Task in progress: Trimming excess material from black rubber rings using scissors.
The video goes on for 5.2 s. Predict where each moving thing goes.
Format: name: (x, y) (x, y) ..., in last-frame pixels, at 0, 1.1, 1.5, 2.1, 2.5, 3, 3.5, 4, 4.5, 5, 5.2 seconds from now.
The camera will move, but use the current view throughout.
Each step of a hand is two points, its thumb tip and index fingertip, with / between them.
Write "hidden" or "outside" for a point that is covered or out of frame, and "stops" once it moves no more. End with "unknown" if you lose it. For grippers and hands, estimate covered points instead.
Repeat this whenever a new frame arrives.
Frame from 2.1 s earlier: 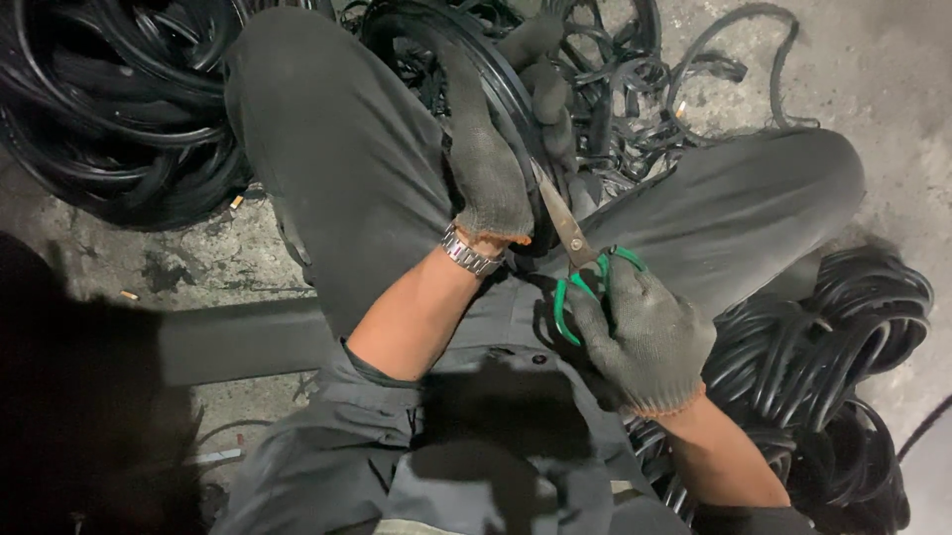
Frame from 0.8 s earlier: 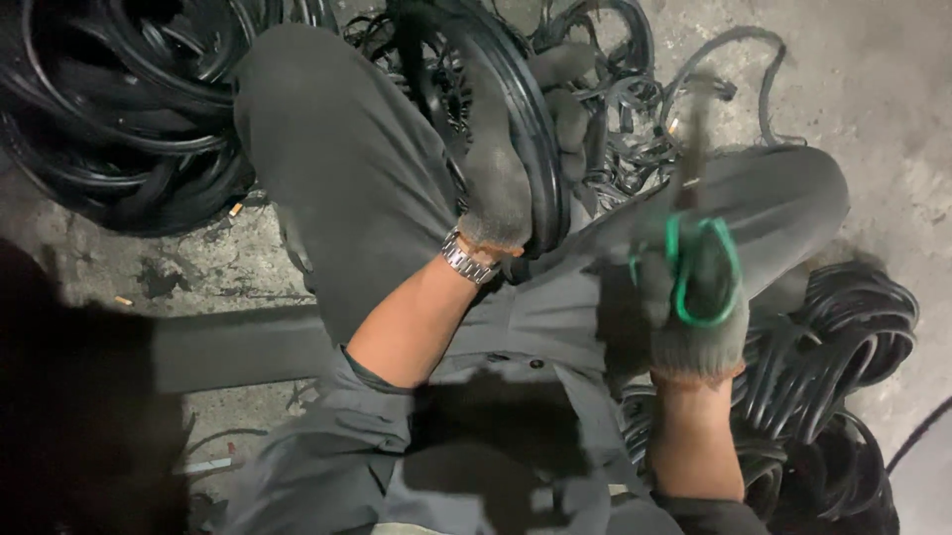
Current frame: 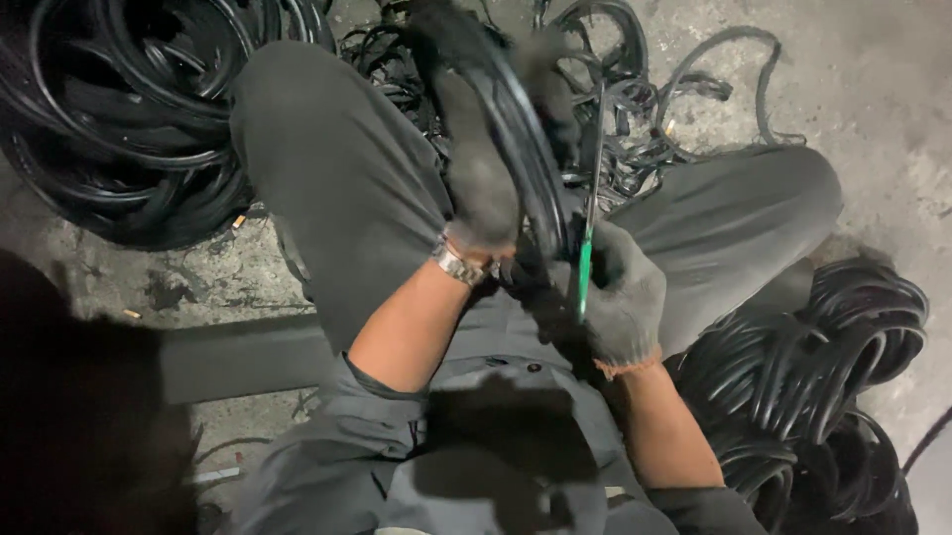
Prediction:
green-handled scissors: (591, 220) (567, 276) (566, 273) (560, 271) (557, 269) (558, 269) (556, 264) (557, 252) (567, 253) stops
black rubber ring: (513, 126) (486, 120) (485, 116) (482, 117) (479, 119) (480, 121) (476, 119) (486, 116) (488, 117) (497, 117) (497, 118)
left hand: (475, 97)/(551, 83) (432, 72)/(517, 43) (435, 75)/(521, 53) (433, 76)/(515, 54) (430, 76)/(513, 57) (429, 75)/(513, 58) (419, 68)/(511, 54) (433, 72)/(523, 62) (443, 86)/(513, 68) (458, 96)/(532, 84) (457, 92)/(535, 85)
right hand: (553, 264)/(583, 219) (558, 302)/(582, 272) (555, 301)/(581, 272) (550, 303)/(581, 271) (547, 300)/(580, 273) (547, 300)/(575, 276) (547, 296)/(577, 262) (544, 284)/(579, 250) (557, 287)/(591, 251) (550, 283)/(588, 252) (553, 283)/(587, 259)

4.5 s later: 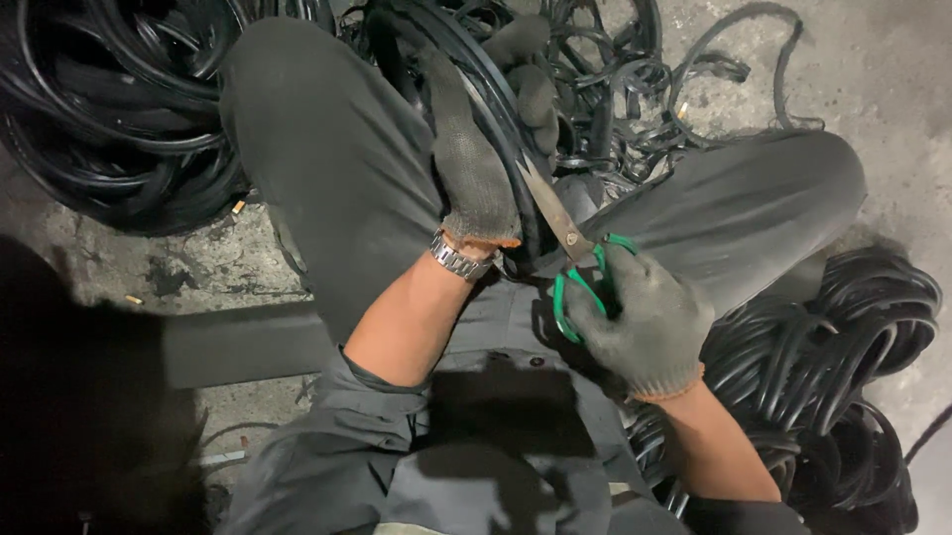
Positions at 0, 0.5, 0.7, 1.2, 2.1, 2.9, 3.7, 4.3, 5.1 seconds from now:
green-handled scissors: (577, 248) (574, 244) (575, 243) (581, 246) (589, 239) (588, 237) (594, 228) (604, 232) (611, 223)
black rubber ring: (498, 104) (508, 104) (508, 105) (513, 108) (521, 109) (530, 110) (542, 104) (550, 104) (551, 100)
left hand: (452, 70)/(526, 52) (468, 81)/(546, 69) (466, 77)/(549, 70) (475, 91)/(549, 80) (472, 78)/(575, 71) (493, 103)/(563, 111) (501, 114)/(569, 99) (514, 108)/(597, 100) (520, 113)/(606, 102)
right hand: (566, 283)/(602, 246) (559, 279)/(599, 248) (562, 279)/(598, 255) (572, 279)/(605, 240) (580, 278)/(614, 249) (578, 280)/(615, 244) (579, 267)/(622, 231) (589, 272)/(629, 230) (606, 271)/(629, 230)

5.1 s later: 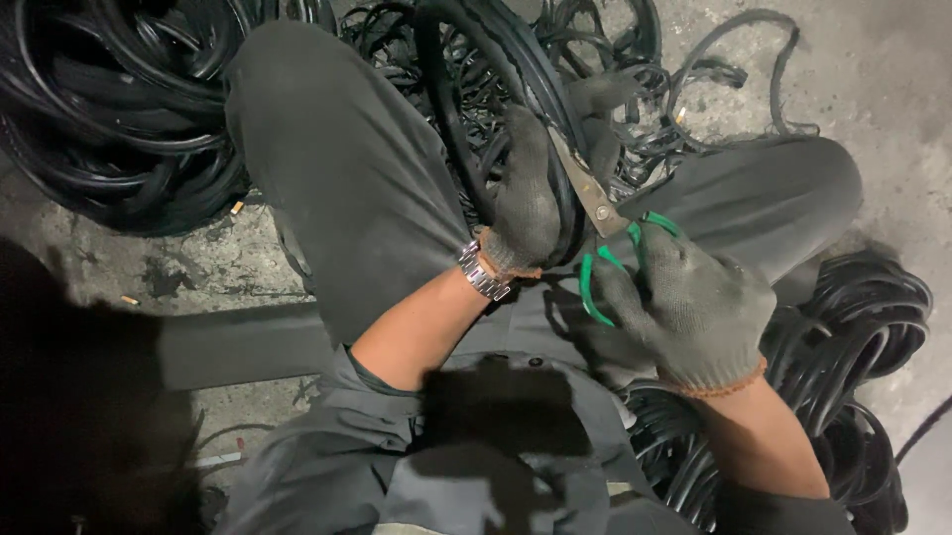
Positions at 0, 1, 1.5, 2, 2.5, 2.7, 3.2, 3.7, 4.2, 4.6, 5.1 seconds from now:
green-handled scissors: (608, 224) (619, 209) (639, 264) (579, 284) (580, 271) (580, 271) (577, 264) (593, 251) (748, 210) (583, 259) (578, 252)
black rubber ring: (547, 104) (558, 116) (510, 124) (484, 114) (482, 114) (485, 114) (491, 115) (495, 116) (507, 108) stops
left hand: (517, 117)/(602, 106) (496, 97)/(587, 94) (442, 74)/(552, 58) (445, 88)/(542, 82) (424, 212)/(483, 210) (431, 160)/(504, 160) (452, 78)/(546, 89) (429, 63)/(544, 43) (454, 71)/(533, 58) (463, 77)/(547, 64) (484, 126)/(522, 111)
right hand: (604, 272)/(627, 232) (575, 251)/(608, 214) (618, 291)/(635, 262) (571, 312)/(589, 293) (569, 303)/(600, 276) (569, 304)/(601, 270) (569, 302)/(606, 263) (613, 280)/(607, 258) (683, 257)/(706, 229) (566, 288)/(600, 257) (565, 287)/(603, 251)

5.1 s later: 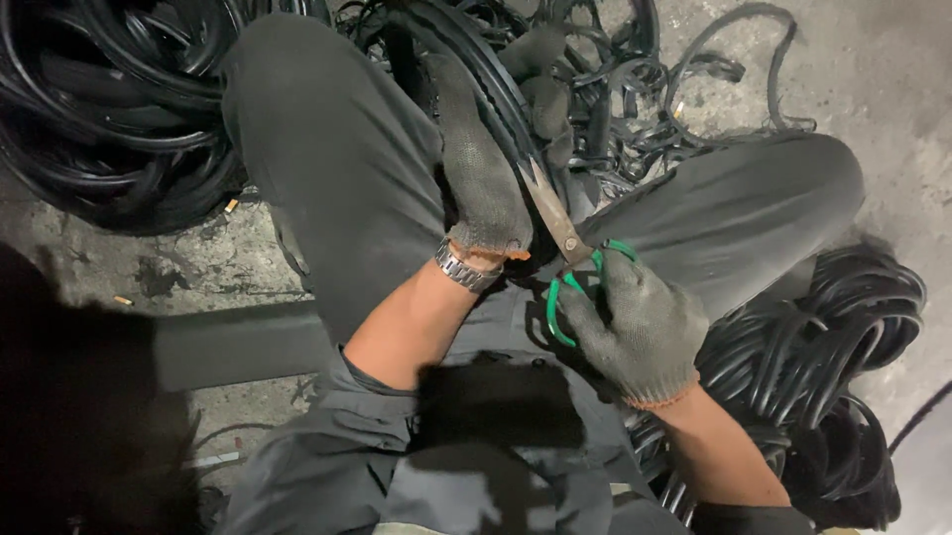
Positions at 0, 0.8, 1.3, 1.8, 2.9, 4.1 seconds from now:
green-handled scissors: (577, 253) (584, 250) (584, 250) (585, 245) (669, 229) (611, 229)
black rubber ring: (503, 104) (506, 103) (512, 101) (520, 101) (554, 104) (506, 139)
left hand: (481, 121)/(521, 107) (474, 120)/(522, 107) (474, 96)/(529, 80) (474, 72)/(566, 73) (516, 99)/(612, 122) (429, 77)/(552, 70)
right hand: (563, 288)/(602, 251) (574, 283)/(604, 265) (574, 285)/(610, 246) (573, 285)/(614, 250) (683, 263)/(676, 238) (584, 275)/(607, 230)

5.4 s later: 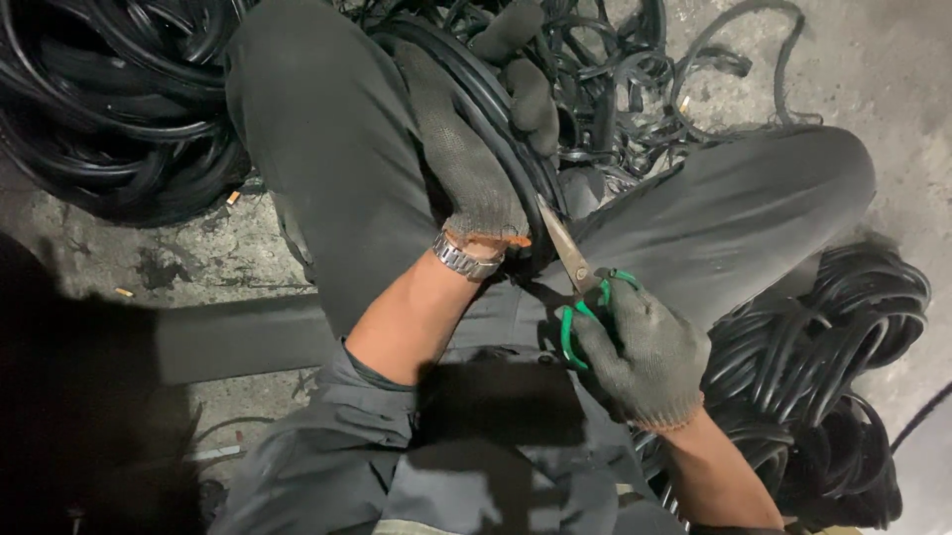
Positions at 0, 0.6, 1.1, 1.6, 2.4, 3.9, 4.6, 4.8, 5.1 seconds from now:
green-handled scissors: (585, 282) (592, 273) (594, 263) (602, 233) (653, 209) (591, 278) (593, 265) (596, 267) (592, 283)
black rubber ring: (489, 122) (510, 119) (521, 122) (545, 129) (564, 136) (502, 107) (520, 123) (519, 125) (509, 118)
left hand: (441, 77)/(531, 98) (457, 91)/(533, 94) (471, 78)/(572, 61) (512, 92)/(601, 109) (517, 95)/(610, 118) (466, 93)/(567, 84) (473, 72)/(585, 61) (455, 68)/(580, 64) (454, 73)/(568, 66)
right hand: (576, 314)/(598, 279) (582, 307)/(608, 282) (584, 302)/(611, 261) (600, 268)/(628, 241) (631, 247)/(651, 207) (582, 305)/(605, 279) (581, 298)/(614, 266) (590, 301)/(619, 265) (586, 313)/(605, 285)

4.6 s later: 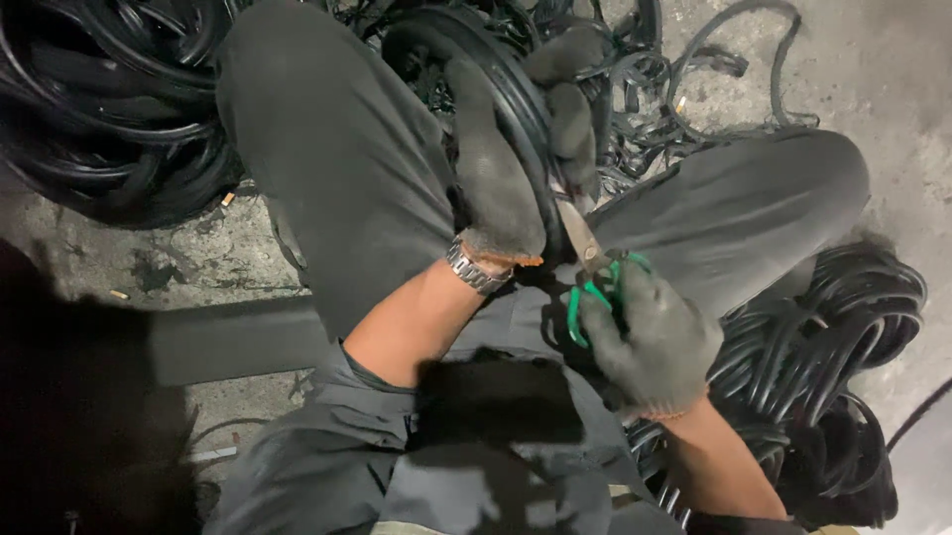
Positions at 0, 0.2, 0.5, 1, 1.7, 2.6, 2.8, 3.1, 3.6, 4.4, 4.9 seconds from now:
green-handled scissors: (595, 263) (598, 266) (594, 281) (590, 272) (598, 248) (678, 272) (665, 205) (617, 186) (617, 268) (583, 287) (591, 285)
black rubber ring: (521, 119) (519, 121) (509, 115) (508, 113) (535, 118) (543, 116) (562, 114) (563, 110) (498, 124) stops
left hand: (472, 67)/(587, 55) (453, 62)/(581, 58) (452, 68)/(569, 60) (464, 80)/(560, 69) (494, 80)/(595, 76) (511, 87)/(578, 90) (529, 90)/(616, 96) (518, 100)/(585, 104) (442, 72)/(547, 60) (437, 65)/(539, 59) (427, 54)/(529, 50)
right hand: (583, 297)/(616, 264) (591, 300)/(622, 263) (587, 312)/(607, 284) (575, 298)/(605, 273) (587, 289)/(625, 248) (673, 296)/(666, 273) (634, 242)/(654, 201) (583, 236)/(613, 191) (620, 299)/(629, 261) (575, 316)/(600, 292) (572, 313)/(603, 293)

